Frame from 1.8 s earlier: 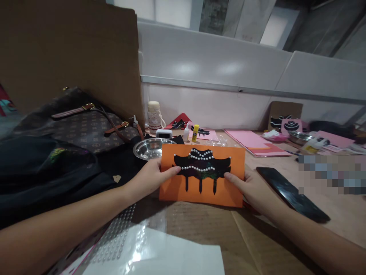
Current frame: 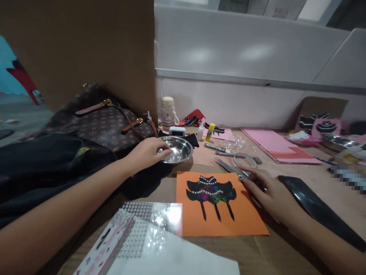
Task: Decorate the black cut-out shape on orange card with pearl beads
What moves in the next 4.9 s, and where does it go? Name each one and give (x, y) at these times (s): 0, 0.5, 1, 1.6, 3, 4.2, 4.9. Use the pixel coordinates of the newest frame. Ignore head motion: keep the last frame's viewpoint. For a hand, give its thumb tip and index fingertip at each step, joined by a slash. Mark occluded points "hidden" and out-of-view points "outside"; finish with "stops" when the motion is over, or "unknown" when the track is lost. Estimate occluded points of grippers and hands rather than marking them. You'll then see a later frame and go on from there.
steel bowl of pearl beads: (174, 150) (168, 138) (159, 138) stops
thin roll of white tape: (245, 162) (245, 162) (245, 161) (218, 129) (192, 121) (197, 119) (196, 124)
left hand: (172, 150)/(168, 152) (171, 151)/(170, 159) (171, 152)/(169, 160) (182, 93)/(186, 98) (177, 116)/(184, 103) (182, 126)/(188, 125) (186, 133)/(191, 134)
right hand: (243, 178)/(239, 168) (244, 177)/(237, 168) (250, 168)/(249, 165) (239, 129)/(230, 134) (211, 109)/(199, 108) (219, 106)/(211, 110) (217, 109)/(209, 111)

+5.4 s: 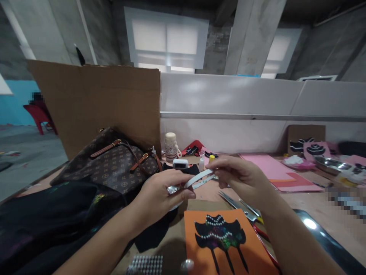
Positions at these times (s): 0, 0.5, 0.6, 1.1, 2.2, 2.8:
left hand: (195, 190)/(199, 186) (192, 187)/(201, 178) (192, 187)/(200, 178) (192, 189)/(205, 173) (194, 195)/(203, 171) (195, 193)/(201, 180)

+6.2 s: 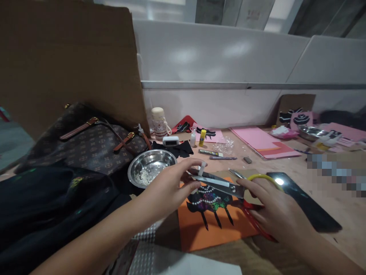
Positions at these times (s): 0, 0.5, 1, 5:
thin roll of white tape: (192, 176) (192, 176) (219, 206) (263, 201)
scissors with red and yellow handles: (241, 193) (241, 194) (255, 185) (249, 206)
left hand: (199, 184)/(204, 165) (199, 182)/(204, 162) (220, 206)/(216, 172) (228, 181)/(227, 185)
right hand: (249, 202)/(235, 181) (253, 201)/(237, 181) (240, 189)/(239, 177) (222, 235)/(221, 201)

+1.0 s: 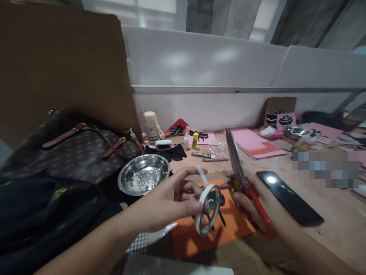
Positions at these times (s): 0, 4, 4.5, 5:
thin roll of white tape: (208, 209) (246, 200) stops
scissors with red and yellow handles: (243, 186) (238, 207) (238, 212) (239, 217)
left hand: (207, 209)/(205, 175) (215, 184)/(214, 188) (217, 187)/(215, 196) (218, 187)/(216, 193)
right hand: (229, 190)/(228, 178) (214, 238)/(212, 203) (222, 242)/(219, 202) (228, 228)/(221, 208)

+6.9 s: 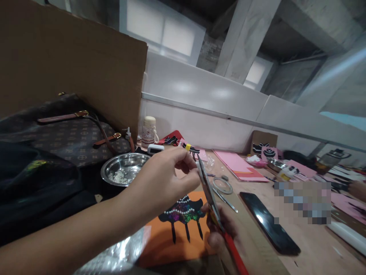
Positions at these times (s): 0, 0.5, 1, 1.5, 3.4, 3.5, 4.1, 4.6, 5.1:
scissors with red and yellow handles: (216, 215) (216, 215) (218, 214) (217, 213) (215, 207) (214, 207) (213, 212) (218, 189) (216, 188)
narrow white tape strip: hidden hidden hidden hidden (196, 132) (196, 135) (201, 149) (182, 135) (153, 155)
narrow white tape strip: hidden hidden hidden hidden (188, 162) (189, 166) (190, 176) (178, 158) (143, 176)
left hand: (196, 171)/(193, 177) (194, 172)/(192, 177) (193, 171)/(193, 177) (193, 172)/(193, 177) (183, 151)/(191, 133) (185, 157)/(194, 136) (187, 164)/(199, 155) (176, 148)/(182, 137) (142, 163)/(152, 158)

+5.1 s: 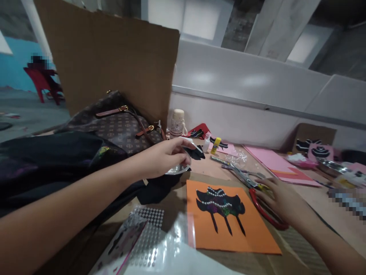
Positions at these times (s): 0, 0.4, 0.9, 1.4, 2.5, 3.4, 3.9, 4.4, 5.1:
steel bowl of pearl beads: (174, 167) (174, 167) (174, 167) (174, 167) (193, 196) (201, 211) (202, 212) (202, 212) (202, 216)
narrow white tape strip: (197, 147) (203, 156) (201, 165) hidden (176, 147) (179, 164) stops
narrow white tape strip: (189, 167) (191, 176) (193, 189) hidden outside (235, 273) (237, 264) (227, 256) hidden
left hand: (188, 155)/(196, 151) (194, 166)/(204, 162) (198, 177)/(204, 173) (162, 142)/(157, 126) (182, 172)/(174, 148) (184, 193)/(177, 165) (185, 193)/(178, 166) (184, 193)/(178, 165) (182, 190)/(178, 167)
right hand: (256, 189)/(254, 182) (219, 196)/(205, 191) (207, 203)/(195, 199) (202, 231)/(193, 233) (248, 267)/(245, 268) (237, 274)/outside (242, 256)/(234, 257) (243, 267)/(229, 263) (239, 255)/(222, 251)

